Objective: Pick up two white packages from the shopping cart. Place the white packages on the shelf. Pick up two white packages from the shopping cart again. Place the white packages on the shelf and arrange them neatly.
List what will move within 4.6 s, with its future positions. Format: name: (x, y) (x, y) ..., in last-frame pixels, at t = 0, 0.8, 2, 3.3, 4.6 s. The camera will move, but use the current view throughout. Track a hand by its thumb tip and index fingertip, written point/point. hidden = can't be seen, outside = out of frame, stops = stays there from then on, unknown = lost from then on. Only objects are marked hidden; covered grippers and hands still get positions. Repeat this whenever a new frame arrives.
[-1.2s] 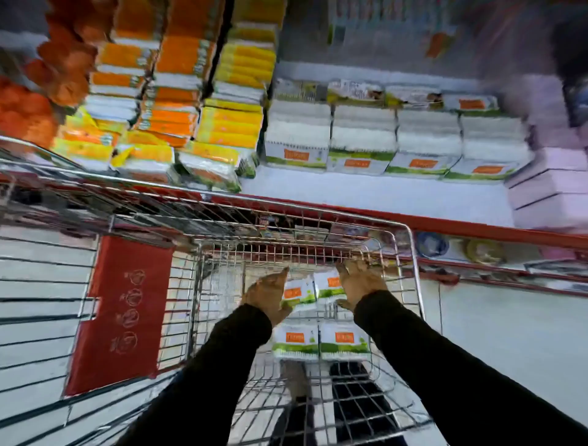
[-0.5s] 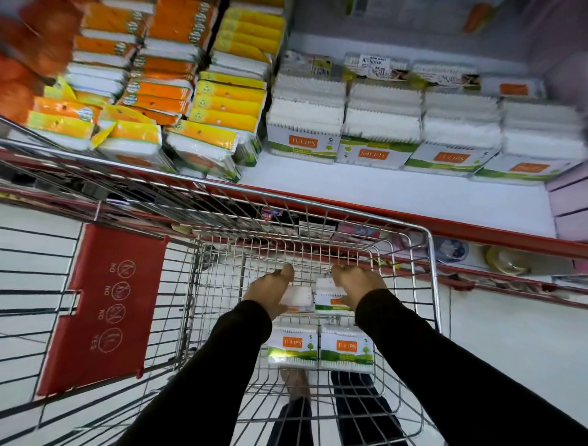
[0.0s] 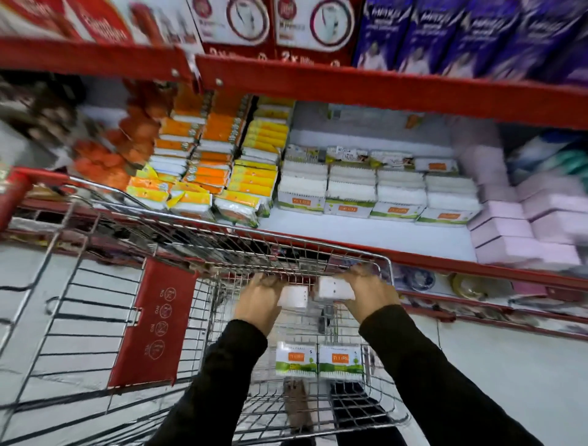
white package with orange and green label: (293, 296) (313, 219) (299, 218) stops
white package with orange and green label: (334, 289) (343, 223) (352, 225) stops
white package with orange and green label: (296, 359) (296, 359) (303, 367) (433, 229) (419, 214)
white package with orange and green label: (340, 360) (340, 360) (333, 369) (462, 235) (452, 223)
left hand: (277, 298)/(285, 277) (289, 216)/(305, 199) (296, 370)/(293, 344) (404, 219)/(408, 213) (401, 206)/(388, 223)
right hand: (352, 295)/(335, 275) (365, 227)/(346, 204) (347, 354)/(343, 341) (483, 234)/(469, 220) (491, 217)/(454, 230)

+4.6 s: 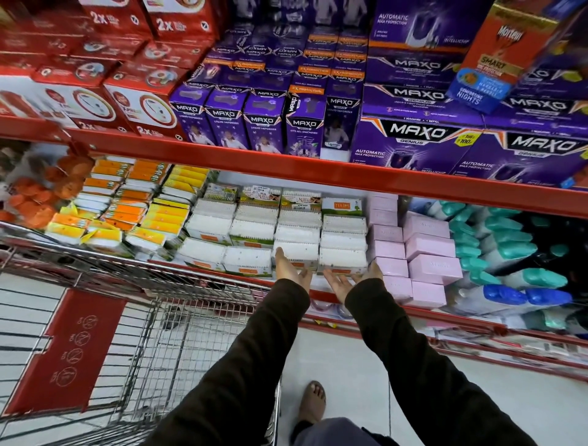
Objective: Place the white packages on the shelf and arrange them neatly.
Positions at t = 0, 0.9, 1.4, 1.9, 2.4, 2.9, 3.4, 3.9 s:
white package with orange and green label: (199, 255) (199, 255) (199, 255) (199, 255) (201, 246) (205, 242) (197, 241) (197, 241)
white package with orange and green label: (247, 260) (249, 259) (250, 250) stops
left hand: (282, 246)/(283, 259) (220, 252)/(240, 266) (216, 235)/(227, 245) (204, 243)/(226, 265) (165, 233)/(190, 244) (175, 223)/(199, 230) (233, 227)/(215, 202) (244, 239)/(237, 213)
right hand: (369, 258)/(346, 267) (330, 251)/(301, 266) (322, 249)/(299, 266) (301, 246)/(281, 266) (275, 243)/(259, 262) (268, 240)/(254, 258) (258, 238)/(264, 218) (270, 237)/(277, 212)

